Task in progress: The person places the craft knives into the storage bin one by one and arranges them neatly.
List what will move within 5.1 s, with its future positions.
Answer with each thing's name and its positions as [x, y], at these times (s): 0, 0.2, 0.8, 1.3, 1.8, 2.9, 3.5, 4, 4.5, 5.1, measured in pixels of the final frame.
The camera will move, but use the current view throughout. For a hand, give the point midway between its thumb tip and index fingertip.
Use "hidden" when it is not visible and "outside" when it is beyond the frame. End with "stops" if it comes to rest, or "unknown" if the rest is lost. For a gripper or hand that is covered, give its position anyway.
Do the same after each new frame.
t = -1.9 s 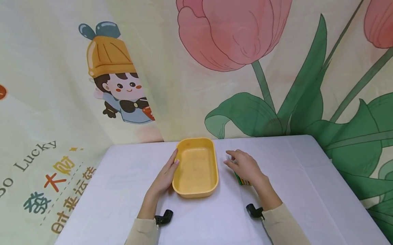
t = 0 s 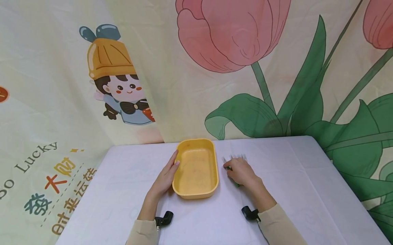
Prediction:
green craft knife: [230, 171] [229, 171] [226, 169] [223, 164] [220, 160] [201, 158] [198, 160] [194, 162] [192, 165] [191, 169]
right hand: [215, 168] [214, 165] [212, 161] [210, 157] [207, 154] [188, 154] [184, 156] [181, 159] [179, 161] [179, 165]

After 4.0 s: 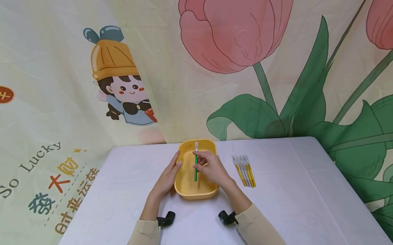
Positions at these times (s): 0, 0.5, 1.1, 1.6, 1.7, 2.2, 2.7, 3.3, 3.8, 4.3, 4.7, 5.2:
green craft knife: [196, 163] [194, 165] [193, 169] [193, 174] [193, 175] [191, 179] stops
right hand: [183, 159] [181, 161] [181, 166] [180, 171] [180, 172] [181, 177] [179, 177] [179, 173] [179, 169] [185, 163] [191, 157] [199, 153]

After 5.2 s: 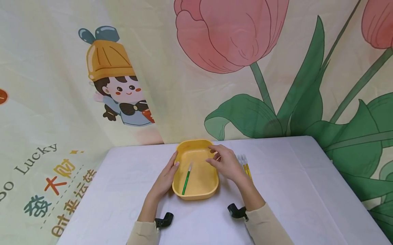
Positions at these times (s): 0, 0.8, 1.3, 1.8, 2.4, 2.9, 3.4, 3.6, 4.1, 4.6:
right hand: [197, 153] [208, 150] [212, 150] [216, 151] [218, 155] [220, 161] [219, 166] [219, 167] [217, 168] [216, 169]

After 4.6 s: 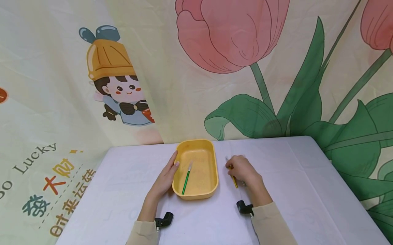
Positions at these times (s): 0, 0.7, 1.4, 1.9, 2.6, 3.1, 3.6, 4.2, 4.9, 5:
gold craft knife: [232, 172] [231, 172] [227, 170] [225, 167] [224, 162] [221, 158] [215, 154] [210, 155] [202, 158] [200, 159]
right hand: [216, 169] [216, 168] [212, 164] [211, 160] [209, 154] [207, 152] [202, 149] [197, 149] [189, 153] [188, 154]

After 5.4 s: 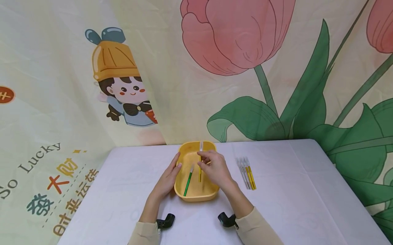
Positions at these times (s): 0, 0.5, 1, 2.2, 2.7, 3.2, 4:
gold craft knife: [201, 163] [198, 166] [196, 168] [196, 177] [196, 180] stops
right hand: [187, 158] [184, 160] [183, 162] [182, 171] [182, 176] [182, 180] [181, 179]

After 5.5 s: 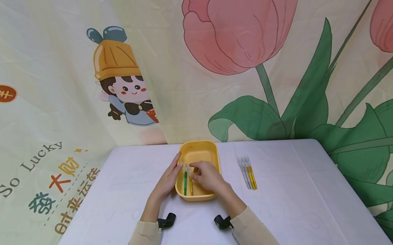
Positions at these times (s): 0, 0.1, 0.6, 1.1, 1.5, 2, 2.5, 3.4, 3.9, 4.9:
right hand: [180, 170] [180, 169] [185, 163] [195, 156] [203, 152] [209, 150] [212, 150] [217, 154] [221, 155] [227, 162]

